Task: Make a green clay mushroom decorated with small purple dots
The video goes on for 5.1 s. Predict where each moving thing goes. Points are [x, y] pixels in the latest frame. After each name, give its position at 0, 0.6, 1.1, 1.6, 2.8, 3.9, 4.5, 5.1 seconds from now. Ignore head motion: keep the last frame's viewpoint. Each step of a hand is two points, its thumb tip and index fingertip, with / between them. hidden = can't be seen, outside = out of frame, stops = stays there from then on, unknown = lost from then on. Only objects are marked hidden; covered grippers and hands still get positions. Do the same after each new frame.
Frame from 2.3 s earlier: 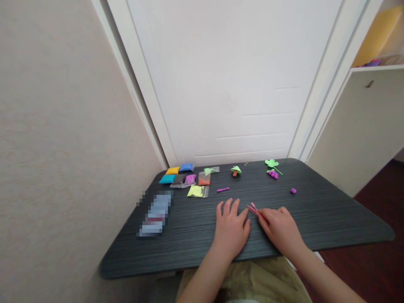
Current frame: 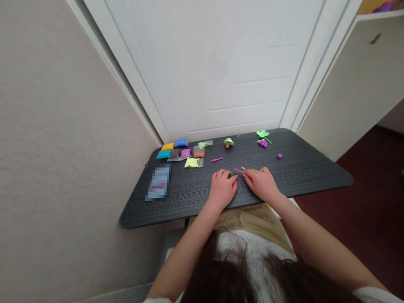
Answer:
pink plastic clay knife: [247, 172] [245, 168] [252, 165] [264, 163] [267, 160] stops
thin light green clay strip: hidden [238, 178] [237, 166] [236, 167] hidden [234, 168] stops
left hand: [236, 182]/[239, 178] [234, 177]/[236, 179] [234, 164]/[235, 166] [235, 169]/[236, 170] [252, 164]/[251, 167] [221, 172]/[222, 172] [204, 176]/[201, 172] [201, 178]/[198, 174]
right hand: [246, 176]/[244, 176] [250, 173]/[246, 168] [256, 166]/[251, 166] [266, 164]/[262, 163] [271, 163]/[265, 162] stops

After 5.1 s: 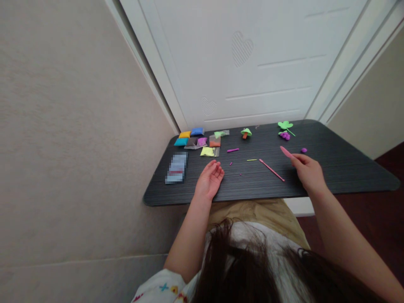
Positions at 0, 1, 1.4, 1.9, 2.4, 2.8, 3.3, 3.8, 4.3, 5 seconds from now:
pink plastic clay knife: [289, 155] [288, 155] [289, 155] [288, 155] [288, 156] [279, 158] [279, 160] [278, 152] [259, 157] [259, 159]
left hand: [217, 166]/[214, 162] [219, 167]/[215, 162] [216, 166]/[215, 162] [217, 166]/[215, 162] [217, 166]/[215, 162] [218, 167]/[216, 162] [216, 166]/[215, 162] [218, 167]/[216, 162] [254, 156]/[254, 148] [252, 158]/[257, 154]
right hand: [291, 158]/[289, 156] [290, 158]/[289, 156] [290, 157]/[289, 156] [290, 158]/[288, 156] [290, 158]/[288, 156] [282, 162]/[280, 157] [283, 162]/[282, 162] [281, 156]/[284, 152] [264, 160]/[262, 157] [263, 163]/[261, 163]

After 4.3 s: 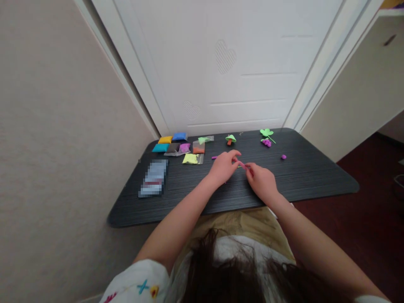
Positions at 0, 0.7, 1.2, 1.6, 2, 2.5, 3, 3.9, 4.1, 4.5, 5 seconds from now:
pink plastic clay knife: [244, 165] [244, 167] [245, 167] [249, 161] [243, 161] [239, 161] [238, 164] [261, 166] stops
left hand: [239, 165]/[239, 157] [237, 166]/[242, 162] [237, 167]/[242, 163] [236, 158]/[235, 151] [233, 156]/[231, 151] [230, 159]/[229, 155] [229, 161]/[225, 156] [222, 163]/[221, 160] [222, 164]/[220, 160] [217, 163]/[216, 159] [217, 164]/[214, 158]
right hand: [249, 169]/[247, 166] [247, 172]/[246, 171] [248, 171]/[246, 170] [254, 166]/[252, 162] [251, 166]/[247, 166] [245, 166]/[242, 167] [244, 167]/[241, 168] [266, 169]/[265, 170] stops

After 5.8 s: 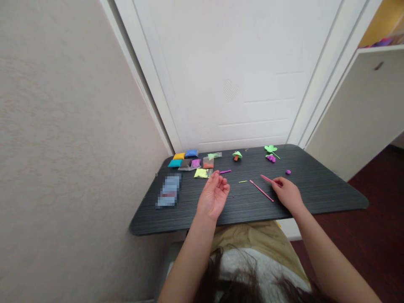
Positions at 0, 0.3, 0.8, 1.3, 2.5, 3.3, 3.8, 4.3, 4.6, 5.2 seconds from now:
left hand: [218, 176]/[217, 172] [217, 176]/[217, 172] [221, 178]/[218, 171] [218, 176]/[218, 172] [218, 177]/[219, 173] [221, 179]/[222, 175] [240, 188]/[237, 179] [225, 181]/[228, 178] [203, 181]/[205, 179] [205, 187]/[206, 185]
right hand: [273, 183]/[272, 185] [274, 183]/[272, 184] [274, 183]/[272, 184] [274, 183]/[272, 184] [274, 183]/[272, 184] [272, 182]/[272, 182] [244, 197]/[237, 192] [244, 190]/[241, 188] [251, 186]/[252, 187] [251, 188]/[248, 189]

